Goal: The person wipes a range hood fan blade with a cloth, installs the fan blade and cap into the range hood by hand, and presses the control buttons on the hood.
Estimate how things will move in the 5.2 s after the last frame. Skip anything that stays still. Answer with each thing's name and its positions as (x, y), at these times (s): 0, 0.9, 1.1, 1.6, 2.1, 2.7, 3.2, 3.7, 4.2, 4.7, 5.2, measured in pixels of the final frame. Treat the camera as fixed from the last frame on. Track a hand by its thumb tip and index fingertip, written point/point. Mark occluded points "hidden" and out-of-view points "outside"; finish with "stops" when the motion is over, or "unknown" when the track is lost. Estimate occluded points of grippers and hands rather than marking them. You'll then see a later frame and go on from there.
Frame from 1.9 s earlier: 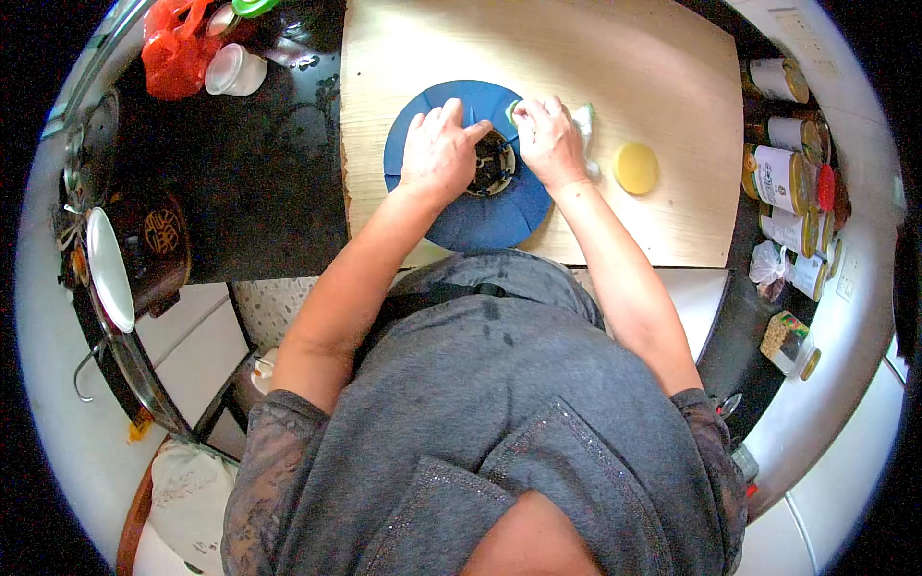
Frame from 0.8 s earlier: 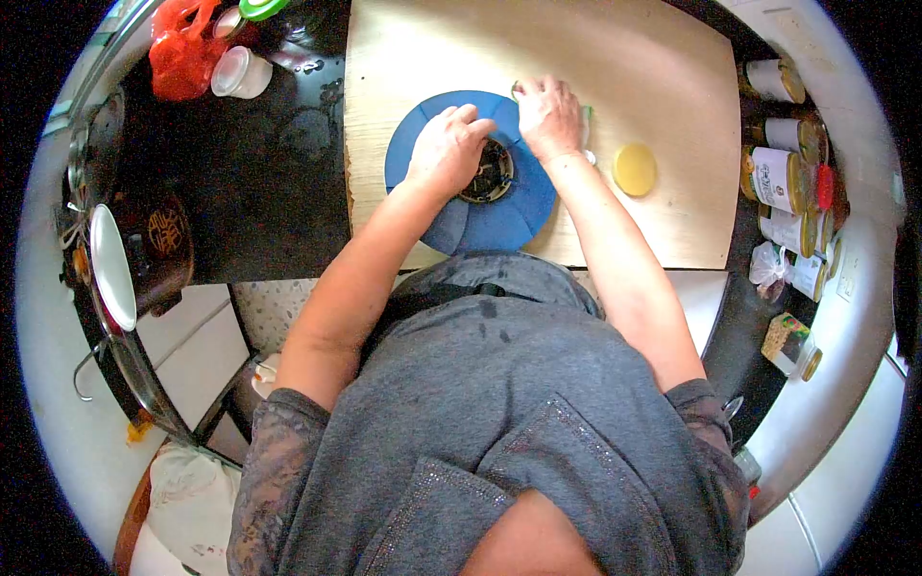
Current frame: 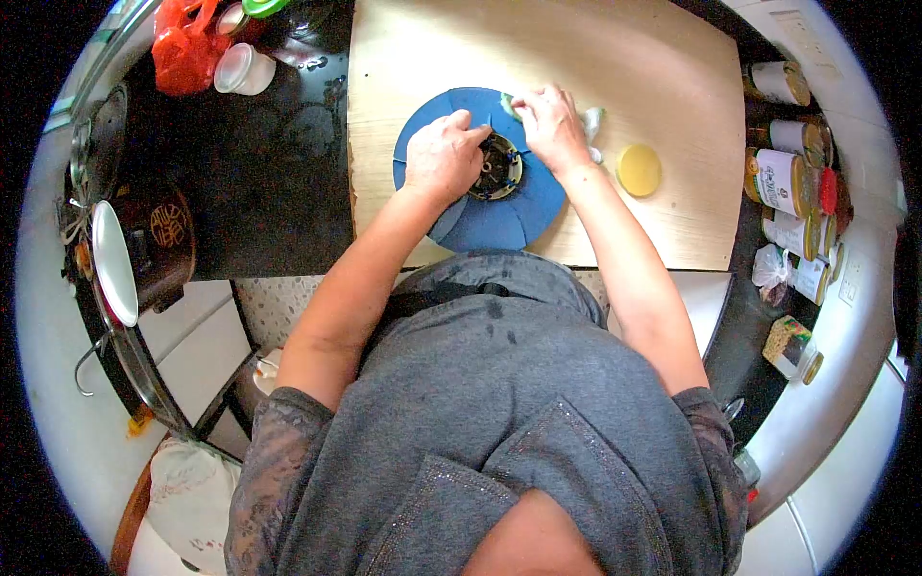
blue round fan blade: (481, 168) (479, 169) (479, 169) (483, 165) (478, 169) (480, 165) (481, 166) (480, 167) (481, 169) (472, 172) (469, 149)
white cloth with green trim: (581, 125) (584, 125) (586, 123) (571, 127) (567, 133) (583, 131) (568, 119) (558, 107) (552, 107) (592, 131) (556, 129)
left hand: (474, 146)/(485, 133) (468, 145)/(475, 130) (492, 140)/(499, 128) (474, 136)/(487, 129) (464, 144)/(481, 131) (469, 144)/(498, 125) (464, 149)/(493, 129) (464, 146)/(497, 126) (465, 149)/(493, 131) (452, 150)/(470, 113) (455, 141)/(461, 113)
right hand: (514, 112)/(510, 108) (526, 108)/(529, 103) (528, 106)/(532, 100) (527, 126)/(521, 122) (552, 95)/(554, 89) (522, 119)/(520, 113) (525, 98)/(525, 93) (524, 80)/(522, 75) (516, 92)/(512, 89) (580, 83)/(582, 76) (557, 86)/(560, 81)

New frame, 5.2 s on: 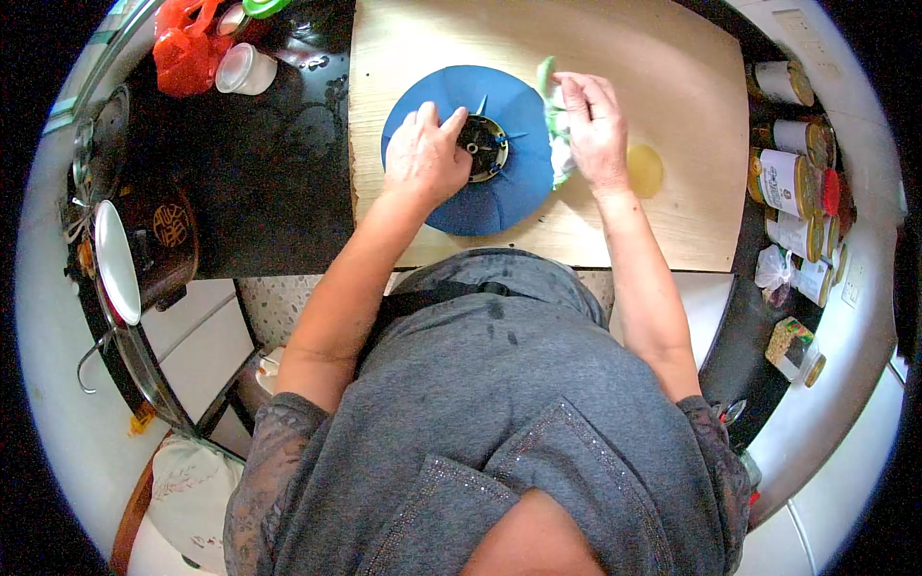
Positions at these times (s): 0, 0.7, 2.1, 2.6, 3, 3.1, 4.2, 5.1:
blue round fan blade: (470, 150) (475, 165) (468, 166) (460, 165) (474, 165) (476, 165) (475, 174) (466, 164)
white cloth with green trim: (556, 130) (551, 136) (565, 146) (603, 128) (549, 109) (528, 126) (558, 129) (565, 135)
left hand: (455, 142)/(462, 114) (479, 140)/(489, 127) (462, 138)/(472, 117) (444, 143)/(463, 127) (473, 148)/(476, 122) (484, 152)/(486, 128) (483, 146)/(488, 133) (479, 142)/(484, 127)
right hand: (557, 87)/(561, 82) (540, 84)/(533, 75) (519, 155)/(517, 140) (567, 109)/(571, 98) (545, 106)/(548, 86) (509, 130)/(507, 111) (486, 121)/(481, 115) (498, 131)/(497, 120)

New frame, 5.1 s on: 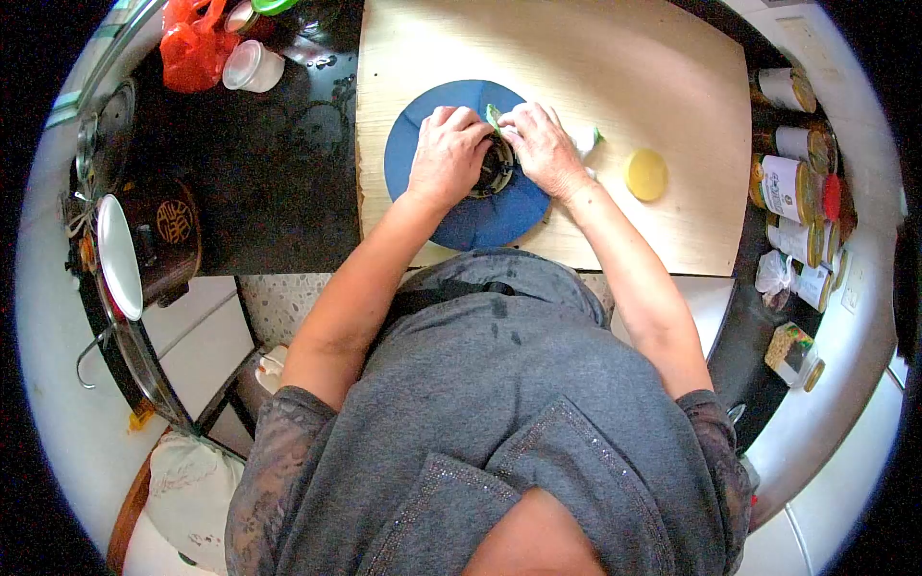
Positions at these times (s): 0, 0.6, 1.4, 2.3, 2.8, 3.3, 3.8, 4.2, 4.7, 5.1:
white cloth with green trim: (571, 138) (531, 105) (588, 124) (543, 87) (565, 126) (563, 108) (577, 138) (533, 113) (567, 121) (541, 148)
left hand: (485, 144)/(491, 129) (472, 137)/(491, 129) (444, 137)/(459, 121) (468, 131)/(484, 127) (472, 136)/(487, 132) (450, 142)/(465, 124) (476, 136)/(484, 134) (474, 135)/(483, 132) (474, 137)/(481, 134) (464, 139)/(470, 134)
right hand: (505, 133)/(504, 122) (520, 83)/(517, 77) (586, 78)/(590, 68) (532, 81)/(533, 69) (501, 94)/(499, 82) (557, 86)/(559, 81) (512, 108)/(510, 100) (511, 93)/(505, 86) (522, 89)/(523, 82) (521, 144)/(518, 137)

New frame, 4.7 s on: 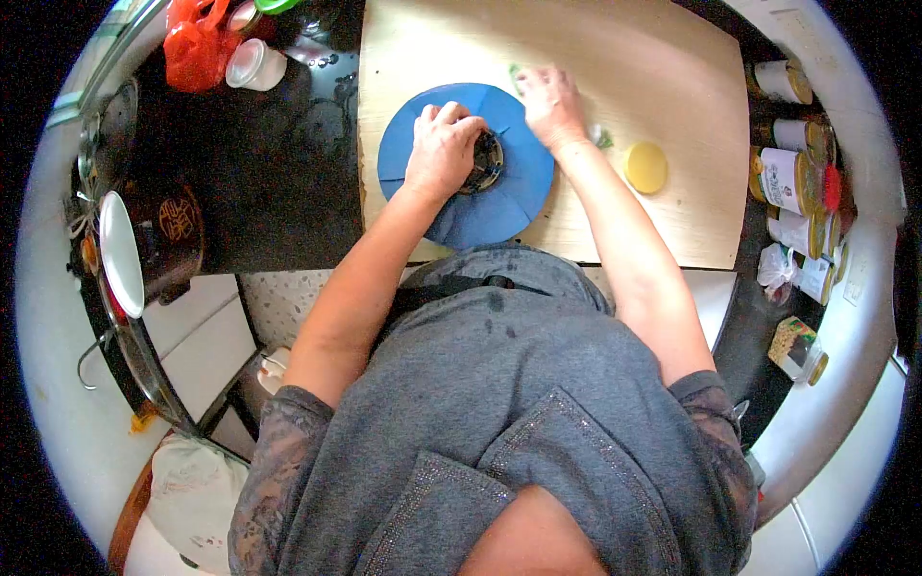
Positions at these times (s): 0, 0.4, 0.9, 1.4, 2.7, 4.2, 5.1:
blue round fan blade: (467, 164) (465, 164) (470, 167) (476, 155) (556, 171) (545, 192) (564, 148)
white cloth with green trim: (568, 115) (542, 141) (583, 132) (583, 148) hidden (505, 141) (482, 143)
left hand: (476, 131)/(483, 128) (466, 133)/(471, 129) (464, 132)/(469, 127) (455, 124)/(456, 119) (410, 135)/(488, 118) (441, 98)/(525, 107) (391, 126)/(483, 99)
right hand: (522, 85)/(523, 77) (522, 137)/(519, 130) (564, 113)/(571, 105) (613, 168)/(618, 154) (649, 234)/(655, 189) (518, 213)/(514, 145) (488, 222)/(475, 184)

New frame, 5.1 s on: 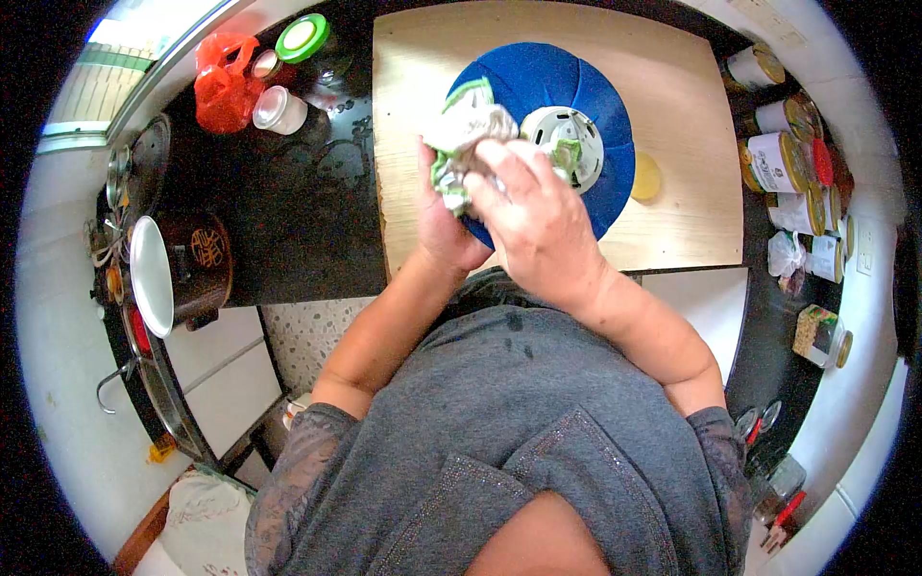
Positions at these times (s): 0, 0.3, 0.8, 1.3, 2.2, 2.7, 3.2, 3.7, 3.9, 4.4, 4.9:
blue round fan blade: (545, 147) (539, 174) (523, 141) (508, 133) (519, 131) (494, 130) (531, 181) (554, 206) (564, 216) (562, 201) (559, 200)
white cloth with green trim: (473, 141) (510, 69) (454, 181) (521, 204) (442, 183) (516, 197) (606, 107) (517, 125) (522, 101) (615, 88) (608, 104)
left hand: (403, 144)/(473, 114) (437, 147)/(519, 124) (383, 143)/(466, 125) (375, 131)/(451, 99) (370, 143)/(431, 139) (350, 138)/(430, 99) (383, 144)/(486, 127) unknown
right hand: (486, 210)/(472, 178) (508, 110)/(508, 65) (463, 254)/(438, 217) (551, 256)/(527, 228) (473, 249)/(437, 221) (557, 239)/(536, 219) (644, 162)/(614, 126) (555, 134)/(512, 100) (546, 114)/(533, 78) (629, 88)/(624, 74) (608, 128)/(613, 91)

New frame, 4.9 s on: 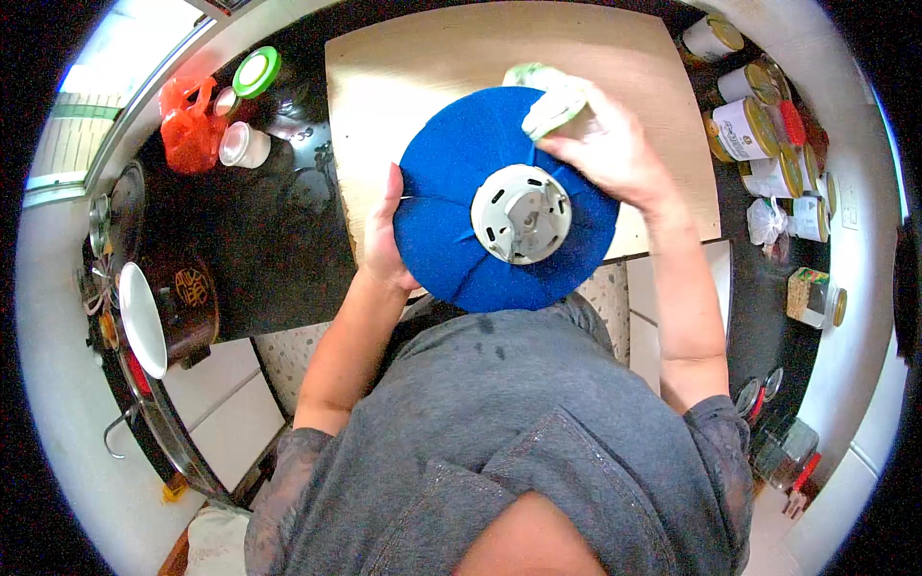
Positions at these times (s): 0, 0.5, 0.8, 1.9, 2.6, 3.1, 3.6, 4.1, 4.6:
blue round fan blade: (510, 202) (514, 205) (497, 198) (466, 111) outside outside outside hidden hidden
white cloth with green trim: (547, 98) (582, 81) (626, 135) (531, 165) stops
left hand: (384, 162)/(465, 152) (390, 163)/(466, 154) (367, 173)/(441, 154) (306, 136)/(371, 82) outside unknown
right hand: (548, 121)/(550, 83) (576, 86)/(572, 82) (649, 114)/(622, 113) (596, 107)/(586, 90) (713, 34)/outside outside unknown

